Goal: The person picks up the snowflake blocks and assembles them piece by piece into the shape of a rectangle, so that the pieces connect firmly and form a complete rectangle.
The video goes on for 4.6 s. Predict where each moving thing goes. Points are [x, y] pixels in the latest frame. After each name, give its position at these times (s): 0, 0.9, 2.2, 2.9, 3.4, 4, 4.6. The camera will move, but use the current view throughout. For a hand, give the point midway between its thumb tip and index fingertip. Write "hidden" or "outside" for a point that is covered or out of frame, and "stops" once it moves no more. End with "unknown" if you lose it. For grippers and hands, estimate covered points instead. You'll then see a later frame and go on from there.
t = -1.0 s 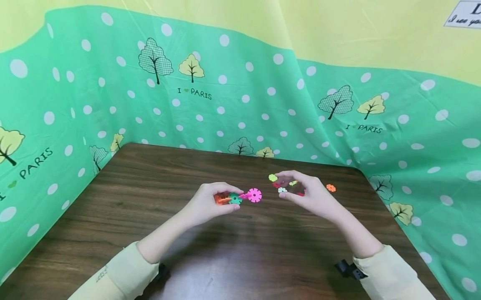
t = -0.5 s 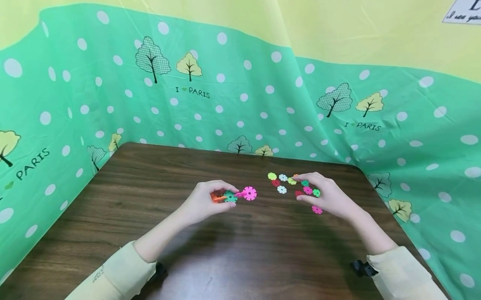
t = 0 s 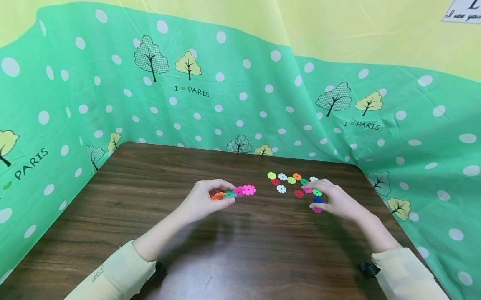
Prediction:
pink snowflake block: [316, 209] [315, 206] [309, 194] [307, 179] [300, 175] [285, 174] [273, 181]
right hand: [316, 200] [321, 207] [314, 200] [312, 182] [304, 176] [291, 174] [278, 184]

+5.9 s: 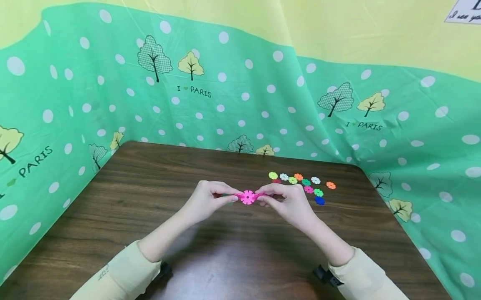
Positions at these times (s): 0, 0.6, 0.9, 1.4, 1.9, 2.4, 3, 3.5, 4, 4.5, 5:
multicolored snowflake block chain: [240, 197] [242, 196] [240, 195] [234, 198] stops
pink snowflake block: [258, 195] [260, 195] [263, 190] [255, 189] [252, 186] [252, 185] stops
red snowflake block: [300, 194] [300, 194] [300, 194] [300, 194] [300, 194] [300, 194] [300, 194] [300, 194] [300, 183] [292, 174] [283, 170]
right hand: [265, 198] [266, 196] [269, 192] [288, 182] [300, 184] [306, 191] [307, 194] [307, 196] [305, 186] [298, 174] [289, 169]

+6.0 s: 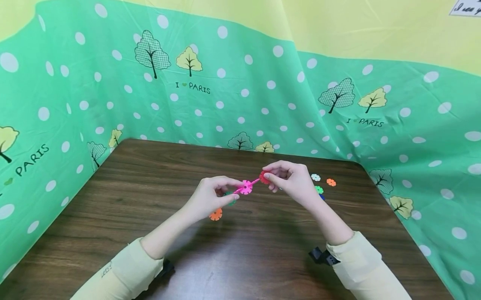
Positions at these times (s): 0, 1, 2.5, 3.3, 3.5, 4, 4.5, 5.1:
pink snowflake block: [255, 181] [255, 183] [249, 191] [239, 184] stops
red snowflake block: [265, 178] [264, 180] [255, 186] [242, 174] [239, 174] stops
left hand: [249, 192] [250, 193] [255, 194] [247, 183] stops
right hand: [272, 175] [269, 178] [262, 185] [286, 170] [291, 169] [292, 175] [291, 182] [288, 185]

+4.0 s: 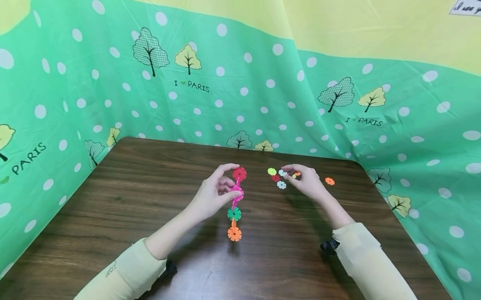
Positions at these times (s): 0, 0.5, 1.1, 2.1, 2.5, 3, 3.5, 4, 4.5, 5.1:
white snowflake block: [281, 185] [281, 185] [281, 185] [285, 179] [284, 173] [279, 166] [267, 165] [258, 170] [254, 173] [250, 176]
right hand: [292, 174] [290, 181] [287, 184] [291, 179] [290, 172] [284, 165] [273, 165] [263, 171] [260, 175] [260, 179]

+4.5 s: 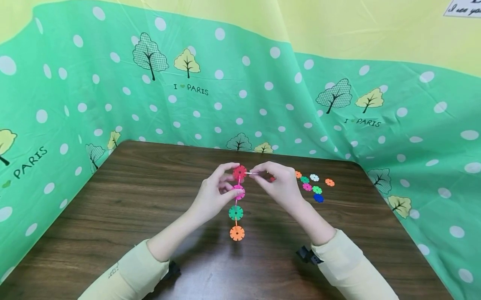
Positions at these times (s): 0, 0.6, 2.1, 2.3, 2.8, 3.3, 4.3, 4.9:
right hand: [258, 176] [259, 180] [282, 175] [282, 176] [284, 180] [282, 181] [283, 188] [283, 189]

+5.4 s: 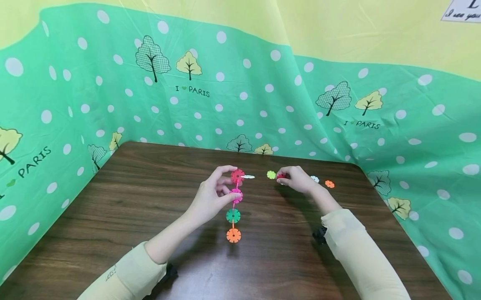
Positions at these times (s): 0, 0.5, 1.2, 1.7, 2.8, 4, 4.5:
red snowflake block: [238, 177] [237, 176] [235, 173] [235, 171] [234, 176] [232, 182] [226, 179]
white snowflake block: [248, 177] [247, 177] [246, 174] [246, 172] [246, 176] [243, 183] [238, 181]
red snowflake block: [281, 177] [277, 168] [271, 168] [264, 170] [258, 175] [253, 180] [248, 178]
right hand: [285, 181] [281, 173] [275, 170] [270, 173] [262, 177] [257, 184] [266, 177]

